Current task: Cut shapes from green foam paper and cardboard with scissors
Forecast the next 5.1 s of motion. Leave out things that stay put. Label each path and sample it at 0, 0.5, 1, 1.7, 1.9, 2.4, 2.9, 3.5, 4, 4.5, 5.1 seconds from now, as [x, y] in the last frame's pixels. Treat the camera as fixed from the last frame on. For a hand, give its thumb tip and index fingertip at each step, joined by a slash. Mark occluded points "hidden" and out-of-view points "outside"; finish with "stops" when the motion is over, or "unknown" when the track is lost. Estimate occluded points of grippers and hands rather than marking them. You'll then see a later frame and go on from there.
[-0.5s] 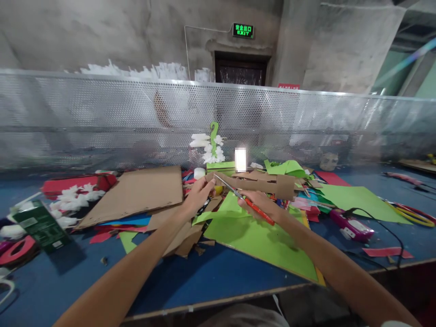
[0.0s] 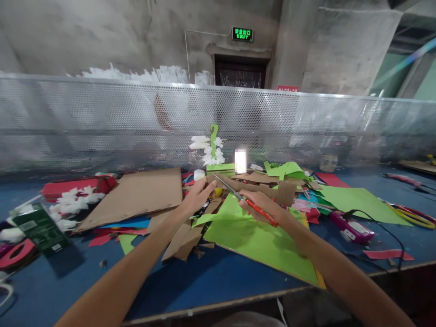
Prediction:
scissors with red and yellow handles: [245, 200] [245, 199] [243, 199] [243, 199] [243, 199] [243, 198] [242, 199] [242, 200] [245, 196] [236, 181] [232, 180]
long cardboard strip with square end: [253, 188] [253, 188] [251, 188] [253, 190] [252, 190] [255, 189] [254, 189] [254, 191] [259, 189] [249, 183] [243, 178]
left hand: [219, 181]/[215, 188] [219, 180]/[215, 187] [220, 179]/[218, 186] [221, 179]/[218, 185] [220, 178]/[217, 185] [220, 178]/[219, 184] [221, 179]/[218, 186] [221, 180]/[218, 186] [223, 179]/[218, 186] [220, 168]/[214, 171] [219, 166]/[213, 173]

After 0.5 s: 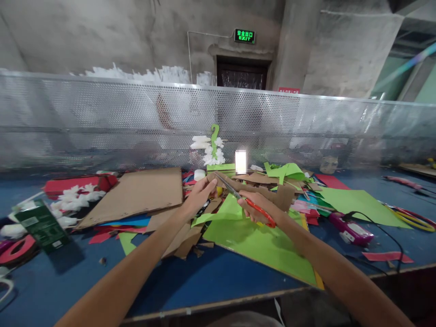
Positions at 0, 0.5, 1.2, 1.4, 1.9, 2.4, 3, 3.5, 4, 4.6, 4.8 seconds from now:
scissors with red and yellow handles: [245, 200] [243, 199] [243, 200] [243, 199] [243, 199] [242, 199] [241, 200] [245, 197] [237, 182] [233, 180] [232, 184]
long cardboard strip with square end: [253, 189] [251, 189] [253, 191] [252, 191] [255, 190] [254, 189] [254, 192] [259, 189] [249, 184] [243, 179] [245, 181]
left hand: [219, 180]/[215, 188] [220, 179]/[219, 186] [222, 179]/[218, 185] [220, 179]/[217, 185] [221, 179]/[219, 184] [221, 179]/[218, 186] [221, 180]/[218, 186] [224, 179]/[218, 187] [221, 168]/[214, 171] stops
right hand: [231, 201]/[233, 203] [233, 198]/[234, 204] [233, 196]/[241, 206] unknown

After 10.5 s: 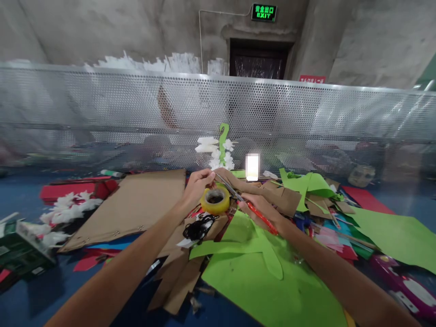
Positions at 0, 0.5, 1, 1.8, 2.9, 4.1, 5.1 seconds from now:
long cardboard strip with square end: [256, 188] [255, 190] [260, 190] [266, 193] [273, 185] [277, 165] [277, 155]
left hand: [218, 174]/[212, 183] [217, 174]/[213, 183] [219, 174]/[216, 183] [221, 175]/[218, 185] [225, 176]/[219, 187] stops

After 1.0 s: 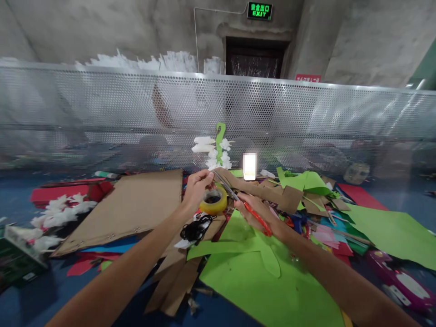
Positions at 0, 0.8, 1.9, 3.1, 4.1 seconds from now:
long cardboard strip with square end: [258, 190] [263, 192] [270, 185] [274, 164] [273, 155]

